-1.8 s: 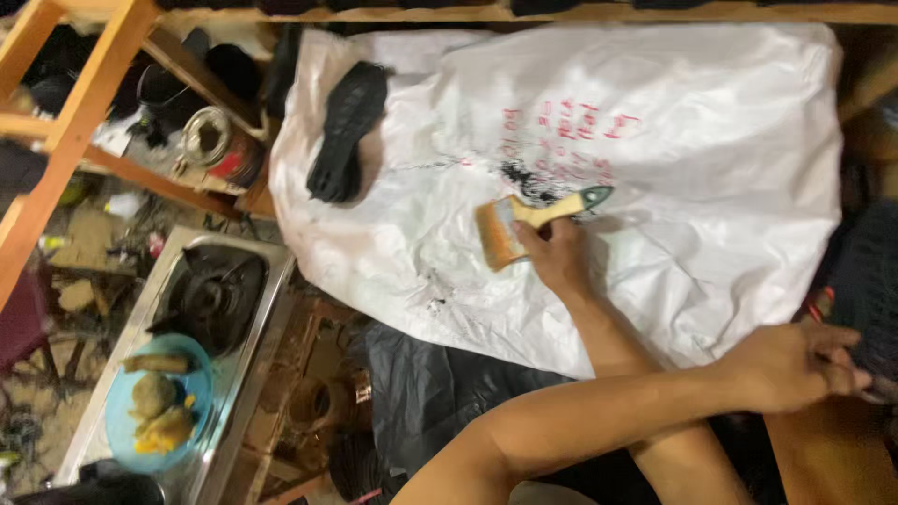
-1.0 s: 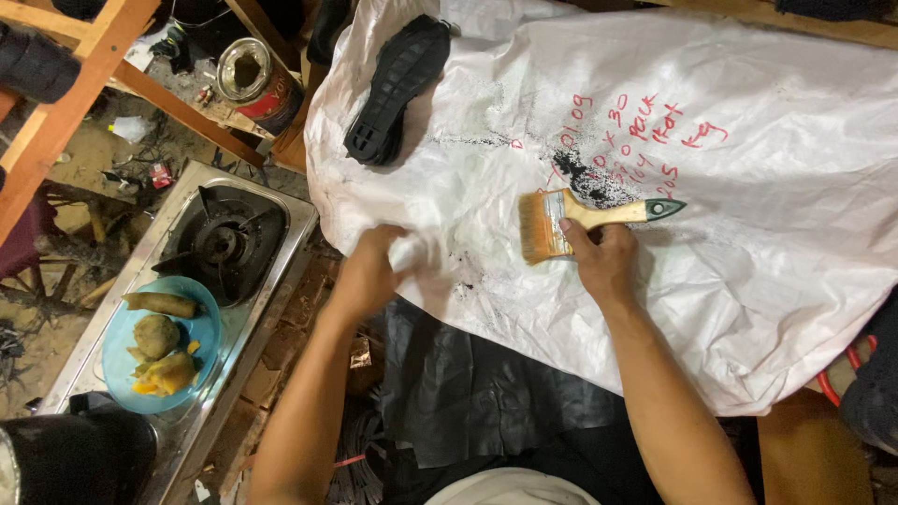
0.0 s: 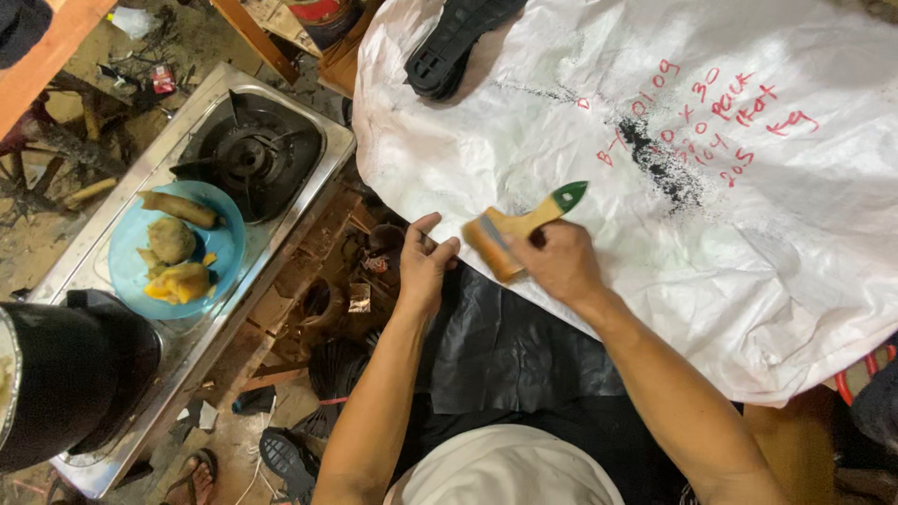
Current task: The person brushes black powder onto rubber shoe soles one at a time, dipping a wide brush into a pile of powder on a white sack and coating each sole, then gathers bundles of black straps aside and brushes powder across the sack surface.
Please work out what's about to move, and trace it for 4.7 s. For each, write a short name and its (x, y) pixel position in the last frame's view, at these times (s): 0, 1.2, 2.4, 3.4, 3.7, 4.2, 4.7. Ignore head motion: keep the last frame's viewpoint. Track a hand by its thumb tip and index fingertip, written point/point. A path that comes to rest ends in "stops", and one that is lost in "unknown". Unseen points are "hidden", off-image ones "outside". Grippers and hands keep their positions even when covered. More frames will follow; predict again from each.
wide paintbrush with green-tipped wooden handle: (516, 229) (680, 119) (702, 143) (561, 211) (568, 199) (637, 136) (623, 165)
black rubber shoe sole: (460, 35) (460, 35) (541, 149) (580, 173) (585, 171) (581, 188) (589, 194)
left hand: (459, 241)/(441, 218) (424, 224)/(416, 199) (488, 216)/(469, 186) (510, 241)/(501, 211) (508, 240)/(498, 215) (524, 249)/(511, 222) (534, 253)/(525, 226)
right hand: (514, 235)/(532, 240) (663, 132)/(673, 134) (671, 156)/(686, 154) (584, 219)/(580, 203) (577, 214)/(582, 194) (617, 153)/(632, 163) (613, 176)/(615, 168)

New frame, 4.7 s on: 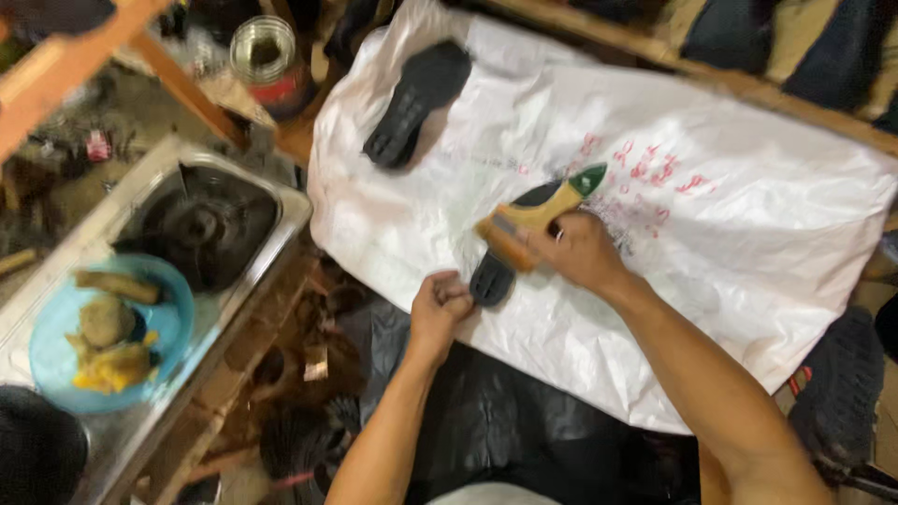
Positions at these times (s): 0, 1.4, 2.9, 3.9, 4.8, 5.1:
wide paintbrush with green-tipped wooden handle: (533, 220) (534, 258) (557, 219) (544, 257) (535, 281) (565, 266)
left hand: (467, 302)/(458, 276) (475, 306)/(463, 285) (473, 296)/(463, 276) (470, 294)/(464, 280) (469, 286)/(467, 277) (486, 304)/(466, 274)
right hand: (524, 230)/(528, 223) (542, 274)/(555, 263) (548, 232)/(558, 226) (534, 269)/(536, 258) (529, 292)/(543, 289) (552, 280)/(563, 275)

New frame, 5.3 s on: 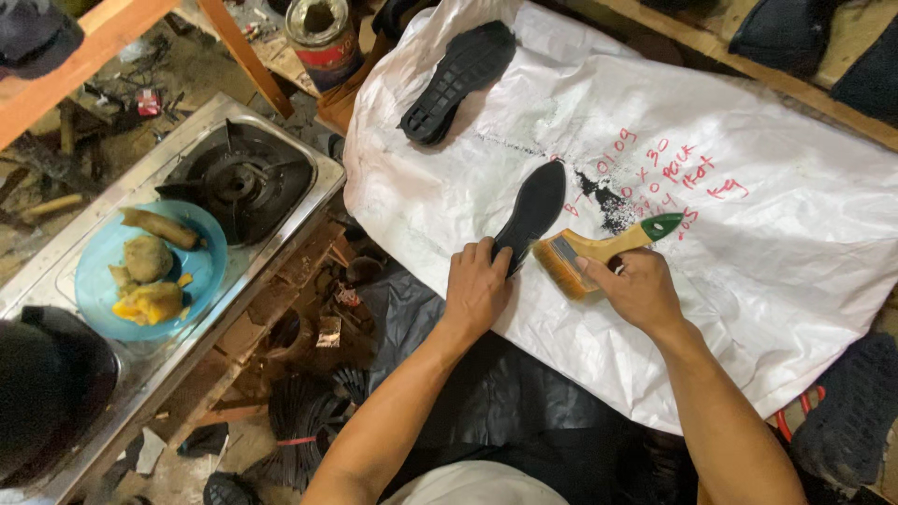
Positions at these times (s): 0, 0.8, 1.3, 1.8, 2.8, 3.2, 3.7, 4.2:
wide paintbrush with green-tipped wooden handle: (596, 251) (529, 244) (582, 166) (537, 275) (552, 238) (559, 199) (648, 214) (571, 197)
black rubber shoe sole: (530, 216) (520, 228) (526, 241) (528, 237) (526, 239) (517, 253) (522, 244) (506, 259)
left hand: (510, 278)/(510, 243) (482, 277)/(493, 275) (485, 277)/(494, 271) (485, 286)/(494, 272) (486, 286)/(492, 275) (486, 287)/(492, 274) (485, 276)/(482, 263) (467, 287)/(469, 282)
right hand: (583, 260)/(592, 258) (528, 256)/(537, 245) (566, 176)/(580, 177) (553, 288)/(553, 277) (555, 251)/(561, 241) (548, 210)/(562, 207) (626, 214)/(631, 211) (557, 203)/(570, 209)

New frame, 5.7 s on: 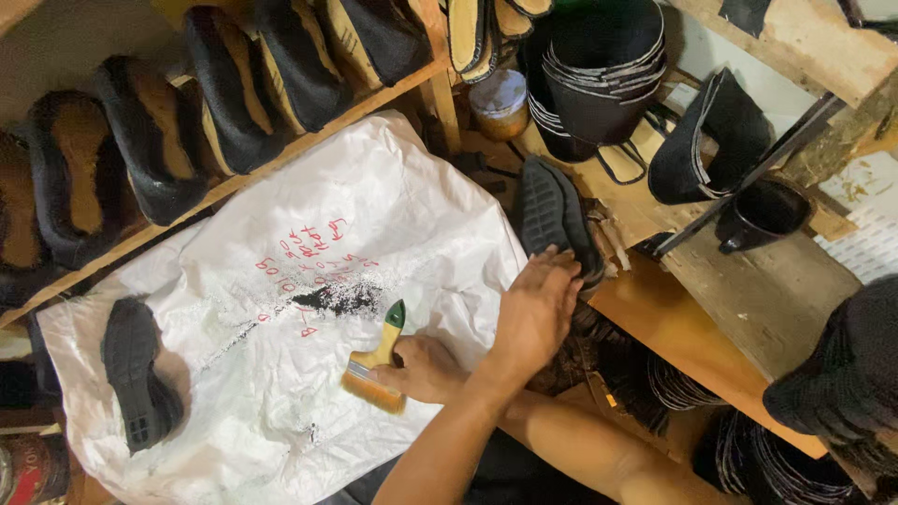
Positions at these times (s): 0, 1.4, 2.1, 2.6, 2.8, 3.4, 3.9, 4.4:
wide paintbrush with green-tipped wooden handle: (380, 362) (341, 309) (282, 290) (261, 361) (244, 310) (245, 395) (254, 393) (263, 370)
black rubber shoe sole: (550, 217) (461, 256) stops
black rubber shoe sole: (135, 370) (122, 336) (153, 341) (293, 352) (300, 358) (296, 347) stops
left hand: (577, 279)/(577, 262) (140, 396)/(108, 397) (170, 413)/(164, 410) (294, 434)/(284, 426) (298, 429)/(288, 423) stops
right hand: (375, 376)/(397, 368) (336, 322)/(349, 310) (280, 304)/(290, 292) (265, 376)/(263, 362) (248, 335)/(250, 323) (265, 391)/(243, 398) (272, 396)/(262, 387) (268, 373)/(268, 355)

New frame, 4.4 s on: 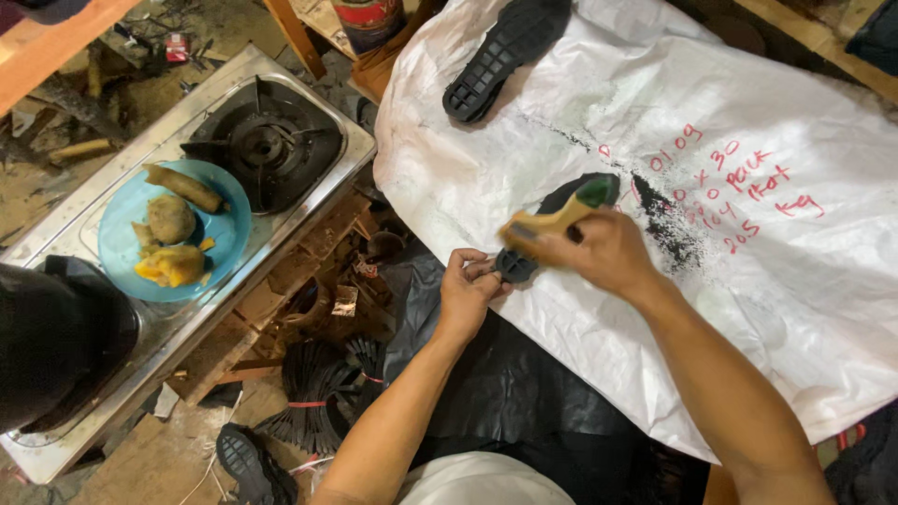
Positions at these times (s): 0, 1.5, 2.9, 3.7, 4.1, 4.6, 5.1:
wide paintbrush with green-tipped wooden handle: (551, 224) (676, 187) (607, 180) (648, 217) (560, 246) (660, 164) (713, 211)
black rubber shoe sole: (556, 224) (567, 213) (552, 230) (553, 245) (567, 228) (563, 236) (576, 182)
left hand: (495, 274)/(485, 258) (512, 260)/(525, 235) (508, 261)/(503, 246) (512, 260)/(523, 253) (508, 276)/(519, 260) (508, 277)/(514, 260) (546, 261)/(566, 231)
right hand: (555, 233)/(565, 220) (656, 195)/(670, 190) (592, 193)/(608, 183) (630, 228)/(634, 221) (557, 265)/(564, 248) (637, 173)/(650, 175) (692, 216)/(706, 211)

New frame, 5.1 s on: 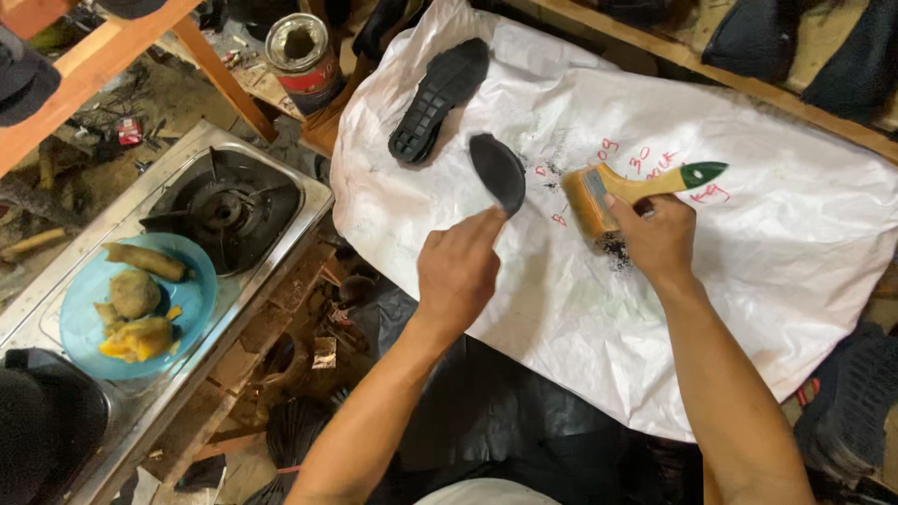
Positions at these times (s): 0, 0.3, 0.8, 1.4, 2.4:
wide paintbrush with green-tipped wooden handle: (627, 191) (623, 239) (584, 261) (598, 306) (587, 265)
black rubber shoe sole: (497, 180) (523, 207) (490, 228) (784, 404) hidden
left hand: (485, 257)/(496, 225) (496, 280)/(515, 255) (454, 250)/(451, 225) (571, 464)/(586, 440) (487, 382)/(486, 342)
right hand: (610, 198)/(622, 192) (609, 244)/(615, 238) (580, 265)/(596, 270) (797, 442)/(849, 408) (599, 278)/(627, 260)

